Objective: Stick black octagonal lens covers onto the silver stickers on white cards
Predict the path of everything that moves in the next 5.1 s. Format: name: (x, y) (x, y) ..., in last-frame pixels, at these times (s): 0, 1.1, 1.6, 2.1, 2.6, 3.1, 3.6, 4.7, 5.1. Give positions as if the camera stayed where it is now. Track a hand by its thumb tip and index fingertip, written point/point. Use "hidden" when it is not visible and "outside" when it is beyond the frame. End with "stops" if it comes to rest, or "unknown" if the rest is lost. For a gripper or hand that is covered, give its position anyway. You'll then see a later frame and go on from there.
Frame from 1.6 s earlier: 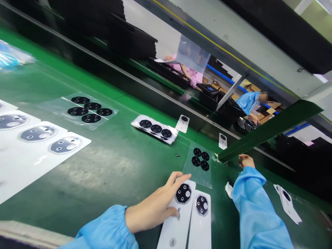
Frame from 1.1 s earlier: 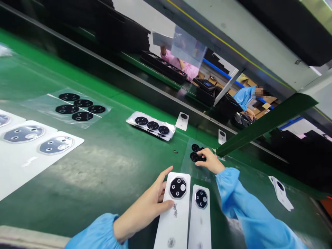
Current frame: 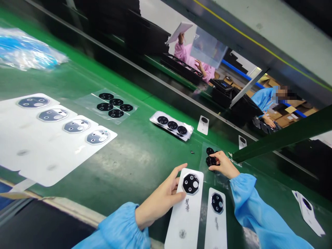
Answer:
white card with octagonal sticker: (186, 210) (181, 205) (181, 206) (180, 207) (181, 207) (181, 207) (176, 208) stops
black octagonal lens cover: (211, 162) (209, 163) (197, 170) (182, 178) (182, 178) (182, 178) (180, 180) stops
left hand: (189, 196)/(186, 165) (183, 186)/(182, 162) (182, 187)/(182, 164) (180, 189)/(183, 163) (180, 189)/(183, 163) (180, 189)/(183, 163) (180, 176)/(184, 164) stops
right hand: (210, 167)/(209, 157) (212, 173)/(211, 159) (202, 182)/(202, 167) (189, 190)/(188, 174) (188, 191)/(188, 175) (188, 191)/(188, 175) (186, 193)/(186, 181) (188, 187)/(188, 177) (199, 176)/(197, 171)

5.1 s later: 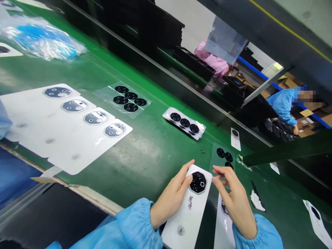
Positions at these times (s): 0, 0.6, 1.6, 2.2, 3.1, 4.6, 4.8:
white card with octagonal sticker: (187, 207) (192, 211) (199, 219) (202, 216) (201, 209) (233, 132) (233, 132)
black octagonal lens cover: (198, 182) (201, 184) (206, 191) (208, 188) (203, 182) (232, 126) (232, 126)
left hand: (192, 174)/(193, 161) (205, 193)/(196, 165) (207, 176)/(200, 183) (208, 188)/(203, 179) (205, 167)/(192, 172) (224, 236)/(232, 201) (221, 235)/(232, 197)
right hand: (214, 178)/(211, 172) (210, 180)/(208, 187) (208, 178)/(211, 188) (210, 176)/(211, 186) (202, 192)/(201, 194) (222, 148)/(222, 146) (219, 150)/(219, 147)

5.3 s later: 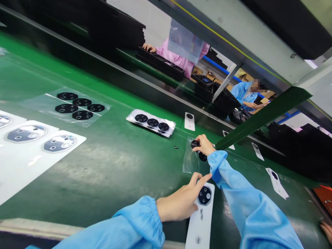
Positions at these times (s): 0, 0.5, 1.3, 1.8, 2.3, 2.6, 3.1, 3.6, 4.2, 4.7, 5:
white card with octagonal sticker: (201, 217) (166, 205) (155, 198) (156, 202) (157, 203) (157, 202) (158, 202) (158, 202) (165, 190) (165, 193) (163, 196)
black octagonal lens cover: (196, 145) (196, 145) (182, 175) (176, 186) (193, 165) (196, 164) (189, 167) (183, 167) (187, 165) (184, 165) (178, 169)
left hand: (193, 210)/(210, 175) (169, 190)/(173, 173) (160, 180)/(164, 171) (160, 184)/(166, 175) (160, 184)/(165, 174) (161, 182)/(165, 175) (162, 181)/(166, 173) (161, 181)/(166, 173) (162, 175)/(158, 173) (163, 176)/(160, 172) (163, 178)/(163, 172)
right hand: (194, 144)/(195, 140) (194, 146)/(196, 141) (183, 181)/(179, 162) (175, 199)/(173, 175) (191, 172)/(192, 160) (195, 170)/(195, 159) (189, 174)/(191, 161) (183, 175)/(185, 161) (187, 171)/(190, 159) (184, 172)/(187, 159) (179, 176)/(180, 162)

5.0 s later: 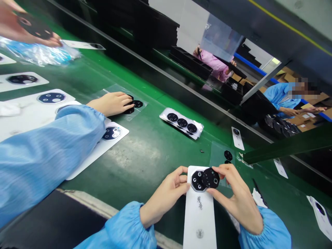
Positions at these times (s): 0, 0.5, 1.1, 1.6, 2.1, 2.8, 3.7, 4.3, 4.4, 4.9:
white card with octagonal sticker: (200, 207) (197, 209) (195, 209) (195, 210) (195, 211) (196, 210) (195, 210) stops
black octagonal lens cover: (211, 178) (201, 183) (200, 184) (201, 185) (201, 186) (200, 185) stops
left hand: (196, 186)/(195, 178) (198, 185)/(199, 177) (197, 185)/(200, 177) (196, 186)/(200, 177) (195, 186)/(200, 179) (196, 186)/(199, 178) (197, 182)/(199, 177) (196, 177)/(197, 176) stops
right hand: (212, 186)/(213, 171) (203, 191)/(203, 177) (203, 192)/(201, 178) stops

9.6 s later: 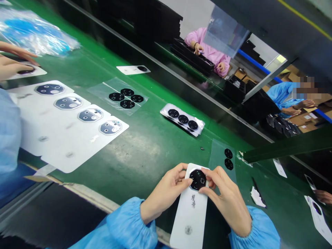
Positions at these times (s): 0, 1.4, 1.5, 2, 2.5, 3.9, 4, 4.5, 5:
left hand: (198, 178)/(196, 173) (194, 173)/(197, 172) (194, 172)/(197, 173) (195, 173)/(190, 181) (196, 174)/(189, 181) (195, 173)/(193, 181) (198, 177)/(195, 179) (201, 187)/(197, 174) (197, 185)/(197, 176)
right hand: (205, 184)/(201, 172) (209, 178)/(205, 176) (209, 178)/(205, 176) (209, 179)/(205, 177) (208, 180)/(206, 178) (201, 180)/(208, 189) (202, 179)/(208, 189) (200, 182)/(202, 184) (204, 179)/(203, 187)

